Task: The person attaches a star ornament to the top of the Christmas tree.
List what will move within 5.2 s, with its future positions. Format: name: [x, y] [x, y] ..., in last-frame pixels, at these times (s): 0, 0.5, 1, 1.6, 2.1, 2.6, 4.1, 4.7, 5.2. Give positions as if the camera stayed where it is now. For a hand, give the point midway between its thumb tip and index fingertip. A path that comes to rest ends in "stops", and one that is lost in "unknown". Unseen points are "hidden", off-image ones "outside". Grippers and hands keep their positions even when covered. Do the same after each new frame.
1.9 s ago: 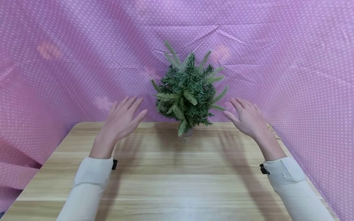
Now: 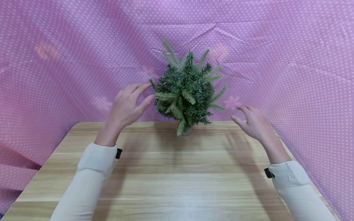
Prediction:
left hand: [150, 90] [152, 87] [154, 84] [157, 80] [161, 78] [165, 76] [178, 75] [183, 76] [183, 76]
right hand: [232, 112] [236, 113] [239, 114] [243, 116] [246, 119] [250, 121] [255, 123] [258, 124] [261, 126]

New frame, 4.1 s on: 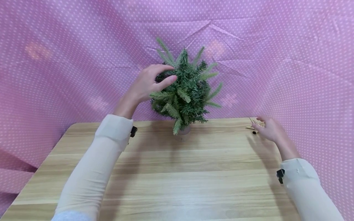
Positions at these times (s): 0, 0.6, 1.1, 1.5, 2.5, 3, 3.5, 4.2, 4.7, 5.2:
gold star tree topper: [258, 126] [258, 126] [258, 126] [258, 126] [258, 126] [259, 127] [258, 126] [257, 127] [258, 124] [256, 119]
left hand: [173, 74] [178, 74] [179, 75] [179, 76] [178, 81] stops
right hand: [252, 120] [255, 122] [258, 124] [260, 124] [262, 128] [260, 130] [259, 131] [257, 133] [256, 133] [254, 124]

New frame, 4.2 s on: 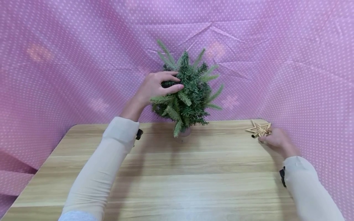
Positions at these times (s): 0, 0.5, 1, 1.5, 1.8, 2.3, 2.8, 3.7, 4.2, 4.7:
gold star tree topper: [259, 130] [259, 126] [257, 121] [253, 116] [253, 115] [250, 110] [246, 105] [240, 96] [237, 90] [236, 85]
right hand: [259, 136] [258, 135] [256, 126] [254, 120] [253, 119] [251, 114] [246, 110] [241, 104] [239, 99] [238, 94]

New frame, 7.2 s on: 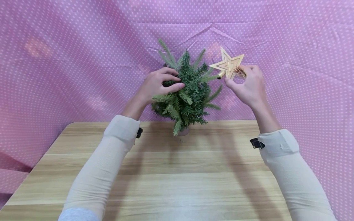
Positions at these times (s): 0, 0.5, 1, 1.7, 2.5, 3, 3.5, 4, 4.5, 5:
gold star tree topper: [228, 64] [226, 62] [224, 61] [222, 58] [216, 53] [214, 51] [211, 48] [208, 46] [205, 45] [204, 43]
right hand: [229, 74] [226, 71] [225, 70] [223, 68] [217, 63] [214, 59] [211, 57] [208, 55] [205, 52] [204, 50]

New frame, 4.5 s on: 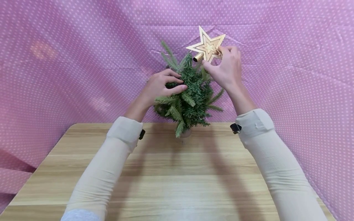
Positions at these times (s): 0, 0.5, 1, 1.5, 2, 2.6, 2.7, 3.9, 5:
gold star tree topper: [207, 47] [206, 45] [206, 43] [206, 42] [206, 40] [204, 40] [205, 40] [203, 39] [198, 42]
right hand: [208, 54] [206, 52] [206, 51] [206, 50] [204, 50] [202, 50] [202, 50] [203, 47] [200, 50]

